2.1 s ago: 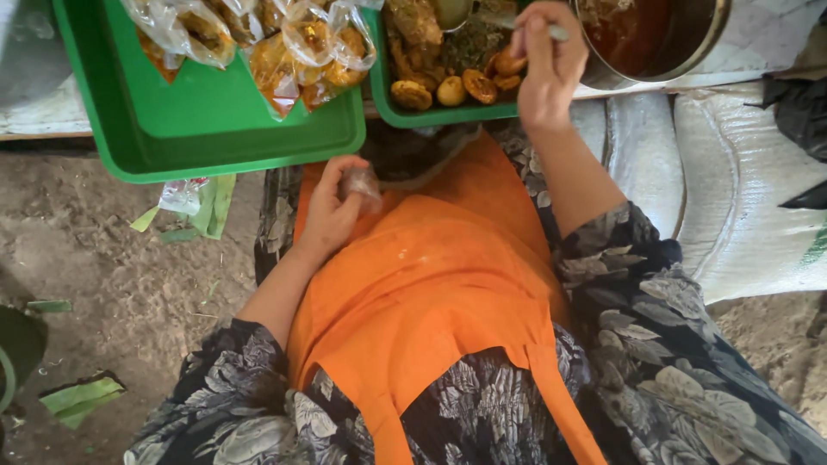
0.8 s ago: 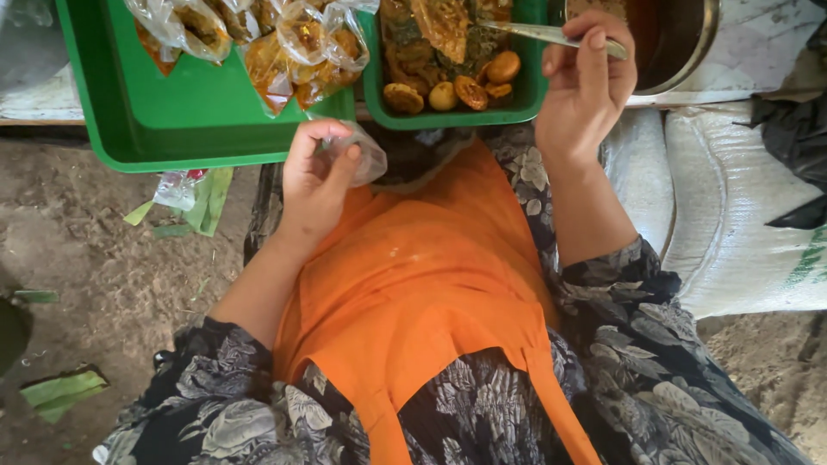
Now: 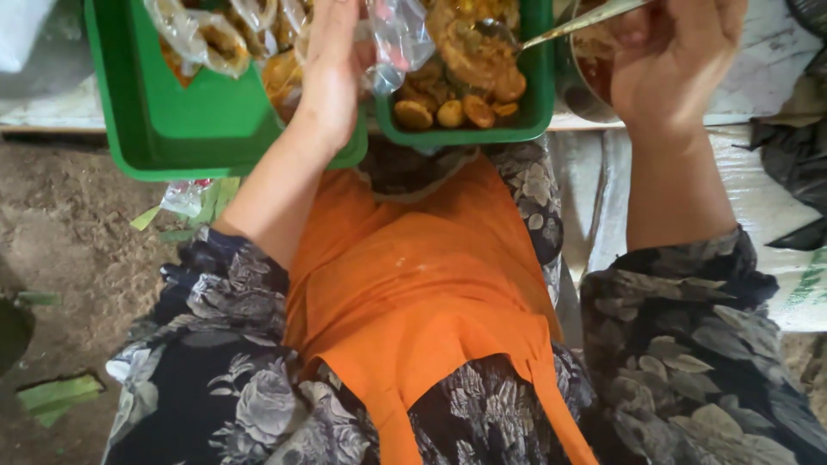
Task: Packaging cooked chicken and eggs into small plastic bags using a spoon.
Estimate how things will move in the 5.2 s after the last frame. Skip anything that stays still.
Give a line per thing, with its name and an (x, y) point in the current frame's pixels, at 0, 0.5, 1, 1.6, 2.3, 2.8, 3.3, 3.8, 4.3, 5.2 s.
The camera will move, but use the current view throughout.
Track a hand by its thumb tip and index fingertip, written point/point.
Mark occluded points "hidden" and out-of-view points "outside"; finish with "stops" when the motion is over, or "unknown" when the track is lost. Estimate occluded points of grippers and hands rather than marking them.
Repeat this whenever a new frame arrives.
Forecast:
metal spoon: (549, 35) (541, 28) (557, 7) outside (619, 18) (464, 63) (480, 50) (456, 48) (695, 66) (723, 53)
small clear plastic bag: (398, 36) (439, 49) (422, 47) (433, 45) (378, 13) (319, 47) (259, 69) (297, 62) (475, 29) (617, 28)
piece of cooked chicken: (465, 46) (481, 69) (469, 14) (455, 7) hidden hidden (259, 62) (296, 61) (473, 31) hidden
left hand: outside (408, 5)/outside outside outside outside/(303, 32) (171, 13)/outside (128, 83)/(202, 62) (157, 61)/(241, 41) outside (555, 0)/outside
right hand: outside outside/(611, 14) outside/(633, 12) outside (645, 44)/(646, 32) (487, 103)/(480, 96) (514, 49)/(502, 51) (490, 89)/(483, 76) (686, 63)/(678, 58) outside/(811, 69)

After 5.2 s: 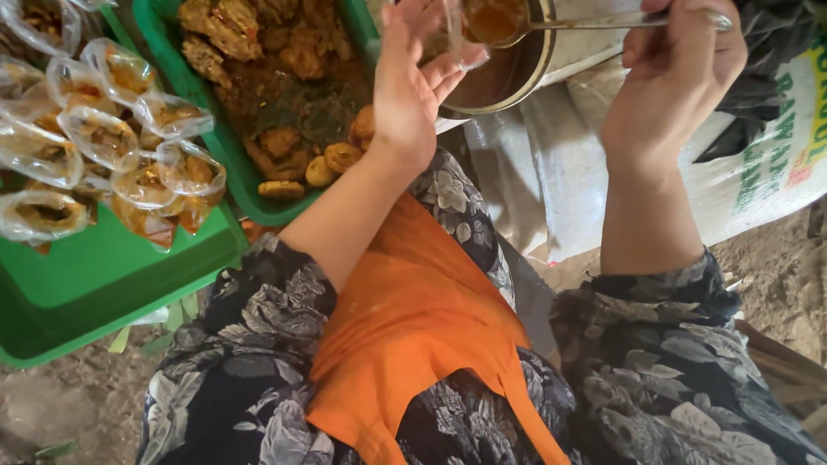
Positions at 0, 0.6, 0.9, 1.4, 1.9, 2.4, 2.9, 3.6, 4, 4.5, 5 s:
metal spoon: (581, 23) (542, 61) (543, 47) (550, 45) outside (570, 41) (541, 62) (557, 57) (501, 36) stops
small clear plastic bag: (468, 28) (479, 27) (474, 19) (459, 33) (474, 26) (485, 21) (474, 28) (372, 108) (331, 172) (237, 203) outside
piece of cooked chicken: hidden hidden (473, 2) (460, 21) (477, 16) (477, 17) (477, 17) (390, 68) (364, 122) (275, 160) (81, 201)
left hand: (389, 27)/outside outside outside outside outside outside (336, 14)/outside (238, 76)/(321, 24) (220, 130)/(297, 80) (150, 185)/(216, 133) (62, 208)/(10, 172)
right hand: (698, 3)/(673, 18) (582, 121)/(568, 116) (566, 134)/(558, 125) (586, 38)/(572, 37) outside/(721, 20) (632, 103)/(617, 85) (557, 77)/(548, 62) (546, 63)/(537, 57) (426, 114)/(408, 120) (329, 144)/(321, 161) (292, 181)/(283, 178)

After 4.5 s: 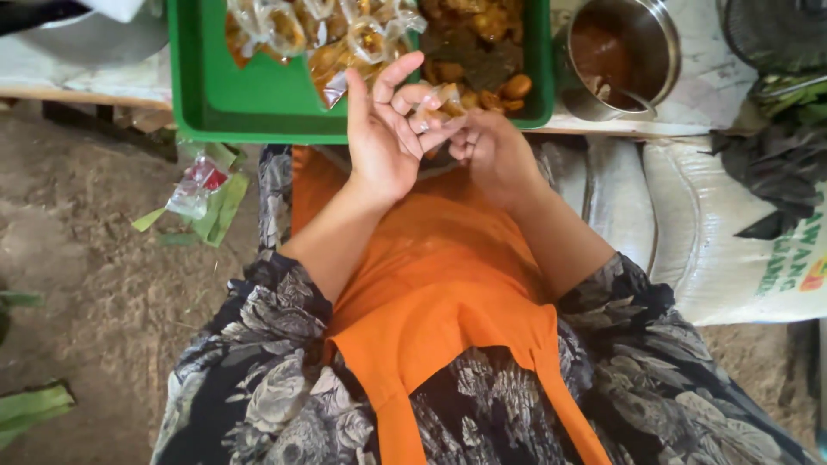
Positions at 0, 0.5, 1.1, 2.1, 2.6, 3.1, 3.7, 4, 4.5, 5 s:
small clear plastic bag: (439, 106) (219, 60) (148, 25) (110, 30) stops
small clear plastic bag: hidden hidden hidden hidden hidden (205, 55) (315, 151) (317, 150) (318, 156) (309, 148)
piece of cooked chicken: (442, 103) (295, 62) hidden hidden hidden hidden hidden hidden hidden hidden
left hand: (352, 75)/(419, 61) (283, 59)/(264, 16) outside unknown
right hand: (481, 112)/(466, 124) (453, 122)/(441, 120) (441, 178)/(431, 173) (410, 239)/(398, 233) (415, 228)/(404, 221) (368, 187)/(356, 140) (348, 157)/(347, 154) (345, 156)/(342, 156) (339, 157)/(334, 166) (340, 159)/(351, 168)

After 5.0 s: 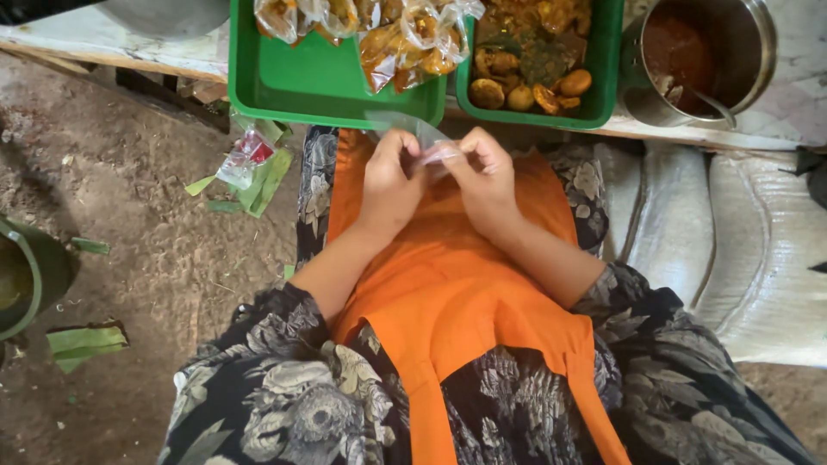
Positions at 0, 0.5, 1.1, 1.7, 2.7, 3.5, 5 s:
metal spoon: (704, 99) (704, 99) (704, 99) hidden (561, 61) (526, 55) (662, 26)
small clear plastic bag: (416, 139) (449, 172) (418, 156) (452, 186) (451, 197) (439, 191) (463, 48)
left hand: (423, 159)/(411, 151) (430, 174)/(429, 170) (418, 167)/(406, 147) (451, 206)/(452, 189) (455, 197)/(450, 182) (441, 184)/(436, 170) (408, 35)/(431, 31)
right hand: (446, 153)/(455, 163) (456, 153)/(469, 149) (558, 131)/(614, 83) (736, 79)/(732, 84) (564, 100)/(561, 91) (558, 38)/(555, 57) (690, 26)/(684, 26)

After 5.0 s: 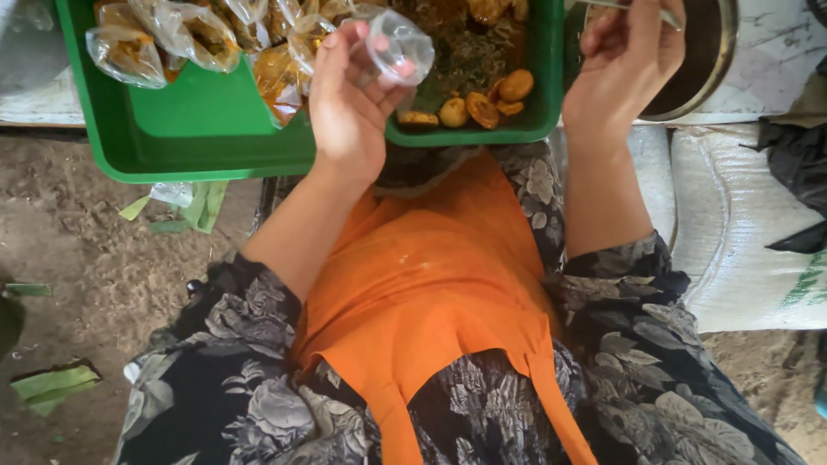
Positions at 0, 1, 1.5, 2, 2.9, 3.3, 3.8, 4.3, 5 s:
metal spoon: (614, 5) (515, 35) (500, 10) (504, 8) (524, 61) (518, 72) (519, 72) (515, 70) (496, 80)
small clear plastic bag: (398, 48) (384, 92) (384, 90) (385, 85) (412, 27) (414, 27) (444, 40) (453, 19) (448, 15)
piece of cooked chicken: (488, 9) (488, 9) outside outside (460, 7) (469, 20) (482, 22) (462, 14) (446, 29)
left hand: (331, 43)/(359, 32) (325, 89)/(344, 78) (321, 89)/(343, 75) (318, 84)/(341, 71) (347, 16)/outside (359, 11)/outside (395, 19)/outside (381, 3)/outside outside
right hand: outside (540, 24)/(532, 22) (536, 10)/outside (549, 1)/outside (574, 94)/(565, 75) (553, 101)/(545, 90) (559, 77)/(542, 80) (534, 108)/(524, 100) (510, 135)/(508, 137)

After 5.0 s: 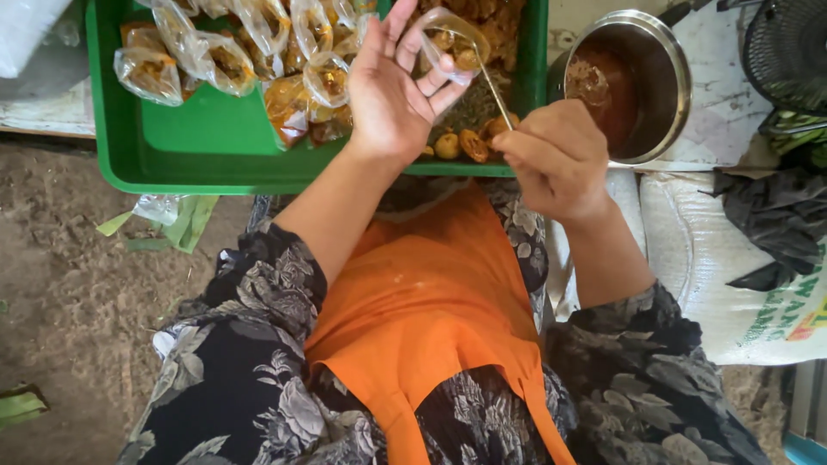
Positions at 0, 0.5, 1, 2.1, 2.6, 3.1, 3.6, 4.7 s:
metal spoon: (494, 90) (533, 94) (653, 149) (657, 134) (631, 127) (685, 130) (686, 120) (624, 144)
small clear plastic bag: (450, 46) (475, 62) (511, 105) (583, 104) (577, 103) (581, 104) (581, 99) (287, 89)
piece of cooked chicken: (452, 49) (476, 62) (516, 106) hidden (586, 102) (589, 103) (586, 99) (288, 90)
left hand: (372, 22)/outside (379, 21)/(433, 5) (440, 52)/(486, 55) (524, 69)/(561, 57) (511, 71)/(550, 63) (516, 73)/(554, 64) (523, 66)/(552, 57) (261, 49)/(276, 43)
right hand: (503, 142)/(502, 141) (551, 154)/(549, 150) (654, 140)/(650, 132) (682, 188)/(673, 179) (638, 143)/(635, 134) (761, 170)/(738, 170) (723, 170)/(720, 158) (644, 140)/(640, 135)

